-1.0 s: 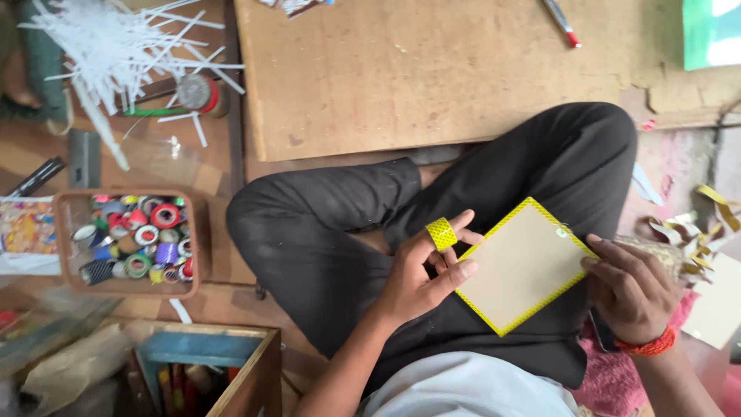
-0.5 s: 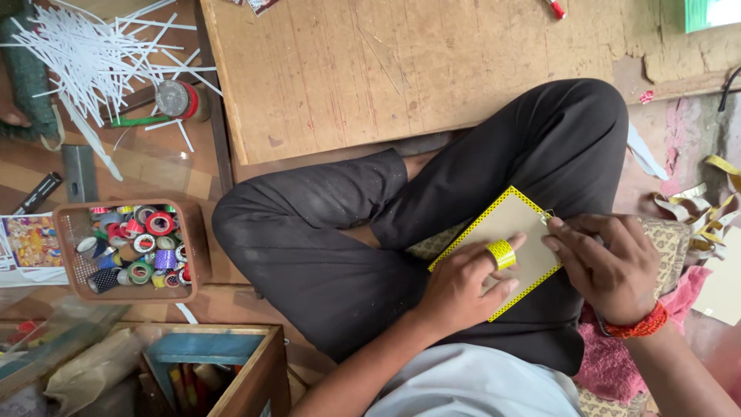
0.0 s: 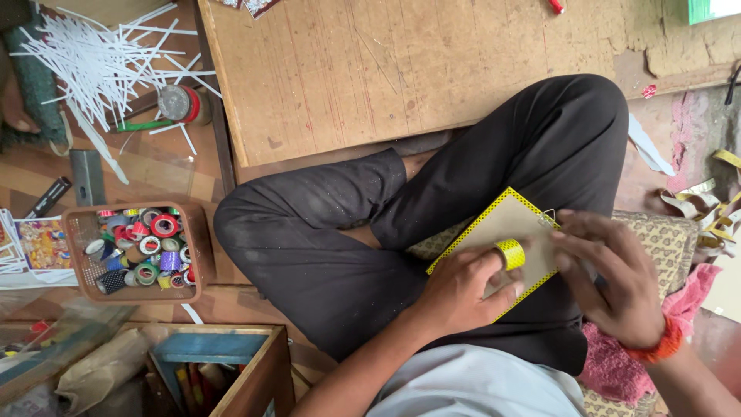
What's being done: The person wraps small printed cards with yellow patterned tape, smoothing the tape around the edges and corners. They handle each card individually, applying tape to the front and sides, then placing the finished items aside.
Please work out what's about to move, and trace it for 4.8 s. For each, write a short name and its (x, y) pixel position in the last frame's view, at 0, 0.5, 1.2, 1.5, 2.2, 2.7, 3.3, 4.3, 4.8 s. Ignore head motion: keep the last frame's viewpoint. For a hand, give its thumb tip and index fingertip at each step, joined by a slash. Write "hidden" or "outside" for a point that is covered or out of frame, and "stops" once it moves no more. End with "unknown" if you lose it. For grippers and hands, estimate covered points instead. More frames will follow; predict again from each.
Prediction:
yellow patterned tape roll: (509, 254) (571, 267) (584, 275) (563, 285) (576, 249) (582, 252) (581, 254) (575, 250) (579, 248)
clear glass shard: (380, 63) (380, 63) (380, 63) hidden hidden hidden hidden (499, 149) (554, 221)
left hand: (523, 289)/(519, 266) (542, 275)/(541, 238) (549, 267)/(543, 271) (553, 265)/(543, 266) (541, 220)/(533, 214) (569, 224)/(527, 171) (481, 112)/(488, 87) (477, 183)/(480, 160) (536, 256)/(547, 228)
right hand: (557, 264)/(552, 230) (564, 293)/(591, 266) (571, 297)/(603, 285) (547, 300)/(581, 291) (569, 264)/(560, 239) (566, 260)/(582, 249) (560, 257)/(581, 250) (565, 257)/(582, 253) (568, 257)/(577, 260)

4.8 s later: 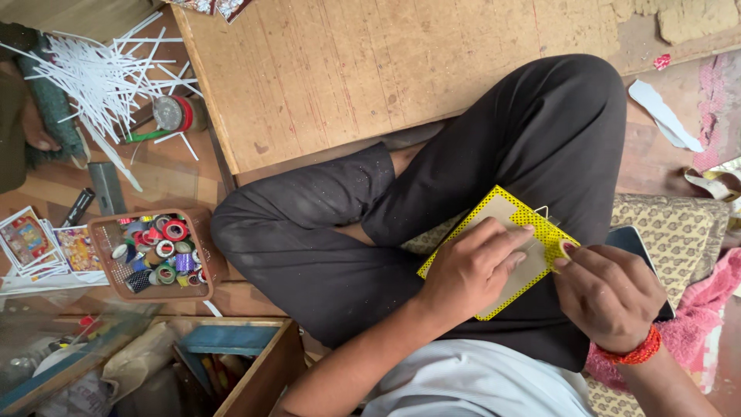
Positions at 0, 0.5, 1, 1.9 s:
picture card with yellow taped border: (496, 251) (499, 254) (497, 254) (397, 173)
yellow patterned tape roll: (563, 253) (582, 266) (659, 184) (625, 23)
clear glass shard: (540, 222) (529, 192) (453, 16) (453, 16)
left hand: (522, 258)/(532, 230) (504, 222)/(504, 206) (519, 224)/(491, 163) (388, 225)/(390, 221)
right hand: (561, 256)/(568, 261) (574, 266)/(602, 273) (664, 190)/(668, 183) (463, 147)/(456, 89)

